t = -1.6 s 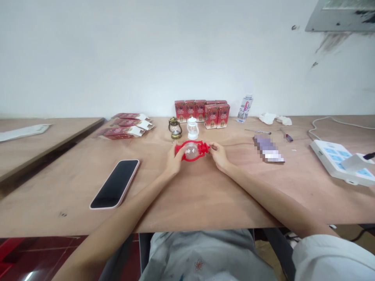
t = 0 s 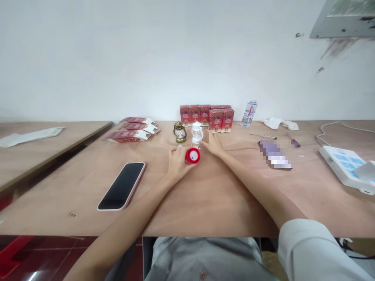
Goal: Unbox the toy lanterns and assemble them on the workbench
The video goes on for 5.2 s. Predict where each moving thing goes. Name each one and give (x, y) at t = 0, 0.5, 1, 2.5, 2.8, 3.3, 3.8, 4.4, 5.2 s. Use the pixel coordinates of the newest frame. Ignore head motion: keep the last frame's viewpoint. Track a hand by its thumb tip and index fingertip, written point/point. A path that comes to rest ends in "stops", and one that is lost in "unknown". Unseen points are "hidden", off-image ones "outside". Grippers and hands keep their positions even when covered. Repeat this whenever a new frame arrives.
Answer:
red toy lantern: (192, 155) (191, 154) (187, 155) (187, 152) (184, 154) (185, 155) (183, 156) (191, 153) (182, 155)
small white battery cover: (193, 155) (193, 154) (198, 156) (206, 149) stops
left hand: (195, 160)/(191, 149) (194, 159)/(191, 148) (196, 158)/(197, 150) (191, 155)/(188, 147) (189, 153)/(192, 147) (190, 156)/(194, 147) (189, 154)/(190, 145) (193, 156)/(191, 146) (188, 153)/(190, 146)
right hand: (199, 141)/(204, 131) (201, 144)/(200, 138) (196, 156)/(199, 159) (200, 148)/(200, 149) (194, 152)/(194, 156) (195, 147)/(198, 156) (191, 153)/(194, 158) (210, 140)/(210, 142) (194, 153)/(191, 155)

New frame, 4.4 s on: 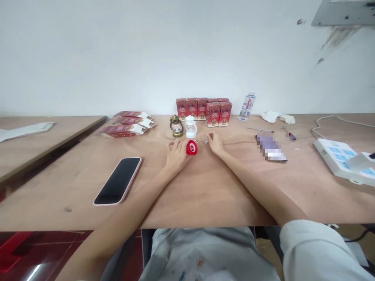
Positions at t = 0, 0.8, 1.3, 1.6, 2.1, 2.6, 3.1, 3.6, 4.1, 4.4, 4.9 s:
red toy lantern: (187, 148) (179, 149) (179, 150) (179, 150) (178, 151) (179, 150) (180, 150) stops
left hand: (190, 151)/(188, 141) (185, 148)/(187, 141) (186, 148)/(187, 142) (186, 148)/(187, 142) (186, 148)/(186, 142) (185, 148)/(185, 142) (186, 148)/(186, 142) (186, 148)/(185, 142) (186, 148)/(185, 143) stops
right hand: (207, 134)/(207, 137) (191, 147)/(188, 150) (190, 149)/(189, 152) (189, 150)/(189, 151) (188, 150)/(189, 151) (188, 148)/(188, 149) (188, 149)/(189, 150) (187, 147)/(188, 150) (190, 146)/(189, 149) (190, 146)/(189, 149) (196, 142)/(195, 143)

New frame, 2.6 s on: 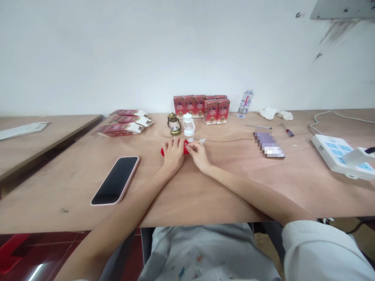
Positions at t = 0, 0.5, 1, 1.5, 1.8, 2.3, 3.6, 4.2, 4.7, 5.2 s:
red toy lantern: (177, 148) (178, 148) (178, 147) (179, 147) (179, 146) (179, 145) (177, 143) (176, 143) (176, 143) (189, 149)
left hand: (183, 146)/(183, 140) (184, 146)/(184, 140) (184, 146)/(183, 141) (184, 146)/(183, 142) (183, 145)/(182, 140) (182, 144)/(181, 136) (179, 144)/(185, 135) (178, 144)/(182, 134) (180, 143)/(183, 134) (190, 149)/(197, 147)
right hand: (186, 147)/(186, 147) (185, 147)/(187, 148) (185, 145)/(186, 148) (188, 144)/(187, 147) (188, 144)/(187, 147) (194, 140)/(193, 141) unknown

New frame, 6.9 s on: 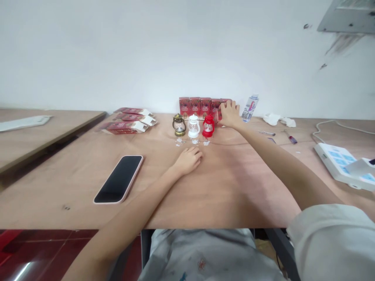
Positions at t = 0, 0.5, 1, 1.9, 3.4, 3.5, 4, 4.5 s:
red cardboard lantern box: (219, 113) (217, 123) (200, 149) (203, 145) (187, 133) (191, 136) (196, 147) (195, 148)
left hand: (199, 159)/(201, 158) (196, 146)/(191, 138) (188, 140)/(189, 142) (192, 143)/(187, 137) (193, 144)/(178, 124) (197, 147)/(186, 129) (207, 157)/(199, 140) (202, 158)/(209, 146)
right hand: (215, 121)/(221, 108) (231, 127)/(235, 120) (224, 142)/(218, 138) (214, 147)/(214, 148) (218, 133)/(217, 127) (211, 148)/(211, 138) (207, 159)/(216, 156) (216, 155)/(216, 145)

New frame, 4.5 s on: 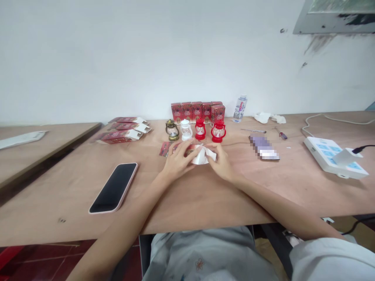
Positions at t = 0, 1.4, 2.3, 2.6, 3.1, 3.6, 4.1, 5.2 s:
red toy lantern: (218, 131) (218, 131) (211, 149) (203, 150) (188, 150) (189, 153) (184, 145) (179, 144)
red cardboard lantern box: (186, 152) (98, 164) (100, 158) stops
thin wire lantern handle: hidden hidden (213, 147) (211, 145) (207, 152) (209, 154) (194, 168) (212, 159)
left hand: (195, 161)/(200, 148) (126, 163)/(123, 157) (205, 163)/(201, 151) (198, 155)/(190, 152) (178, 142)/(180, 149) (180, 147)/(180, 149) (175, 143)/(176, 146) (167, 140)/(170, 144)
right hand: (208, 157)/(207, 148) (217, 141)/(223, 125) (211, 153)/(224, 140) (219, 146)/(217, 144) (211, 148)/(209, 152) (210, 147)/(208, 151) (209, 148)/(208, 146) (216, 160)/(218, 162)

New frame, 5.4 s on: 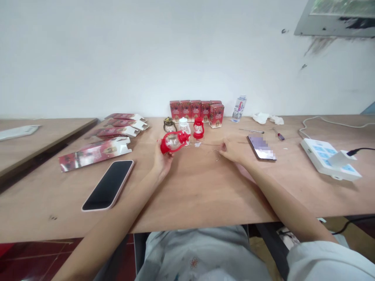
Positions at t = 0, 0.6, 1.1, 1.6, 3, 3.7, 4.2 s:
red toy lantern: (174, 141) (177, 142) (174, 146) (183, 153) (185, 159) (185, 155) (183, 154)
left hand: (162, 137)/(166, 142) (165, 136)/(167, 140) (182, 147)/(173, 140) (188, 157)/(185, 147) (189, 162)/(188, 153) (190, 159)/(187, 148) (188, 158)/(185, 147)
right hand: (221, 151)/(220, 150) (216, 155)/(214, 147) (208, 139)/(213, 136) (189, 155)/(188, 154) (190, 156)/(191, 158) (206, 140)/(205, 142) (209, 138)/(205, 137)

